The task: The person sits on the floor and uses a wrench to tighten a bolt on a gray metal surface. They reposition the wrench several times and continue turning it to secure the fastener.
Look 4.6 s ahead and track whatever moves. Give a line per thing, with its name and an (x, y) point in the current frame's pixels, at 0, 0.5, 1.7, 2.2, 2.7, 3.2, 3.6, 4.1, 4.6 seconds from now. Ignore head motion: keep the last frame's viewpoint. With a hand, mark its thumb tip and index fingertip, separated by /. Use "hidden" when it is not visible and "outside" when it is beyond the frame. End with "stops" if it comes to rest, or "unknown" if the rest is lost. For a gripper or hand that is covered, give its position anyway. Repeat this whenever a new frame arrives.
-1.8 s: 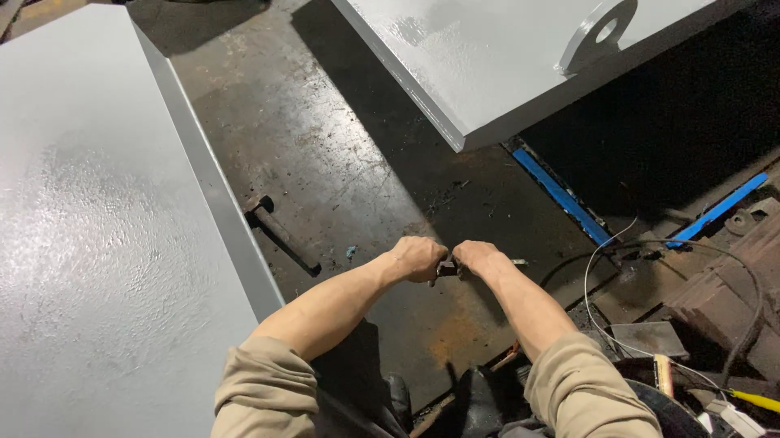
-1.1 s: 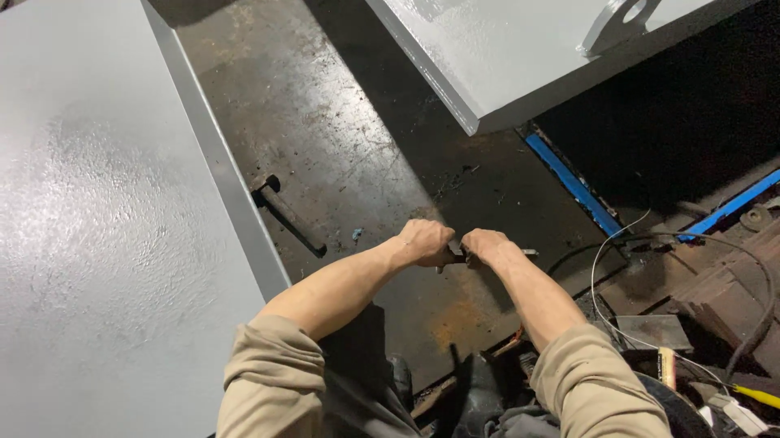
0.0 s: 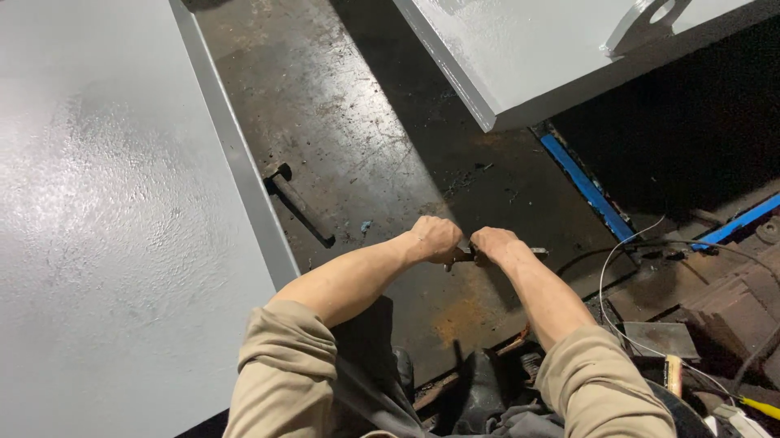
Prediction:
left hand: (461, 257)/(447, 245) (448, 261)/(453, 247) (458, 261)/(447, 248) (450, 264)/(451, 250) stops

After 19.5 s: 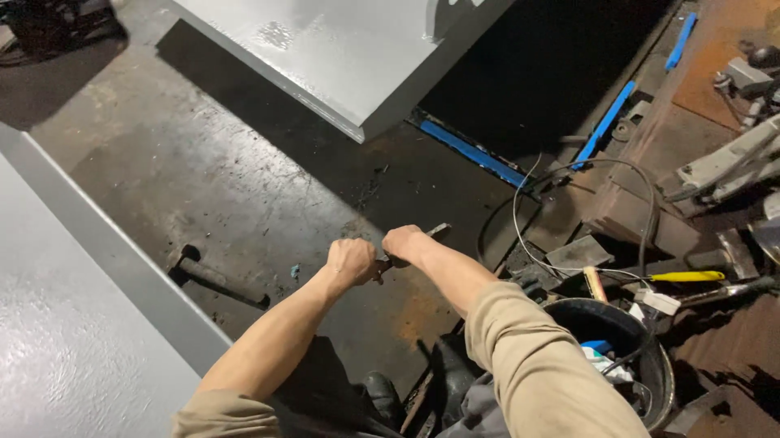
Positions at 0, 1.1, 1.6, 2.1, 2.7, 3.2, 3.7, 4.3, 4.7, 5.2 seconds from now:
left hand: (373, 270)/(360, 266) (382, 270)/(359, 266) (382, 279)/(364, 263) (381, 269)/(368, 259) (382, 269)/(365, 257) (384, 269)/(369, 259) (386, 269)/(364, 262) (386, 266)/(369, 260) (393, 268)/(367, 265) (393, 271)/(380, 256)

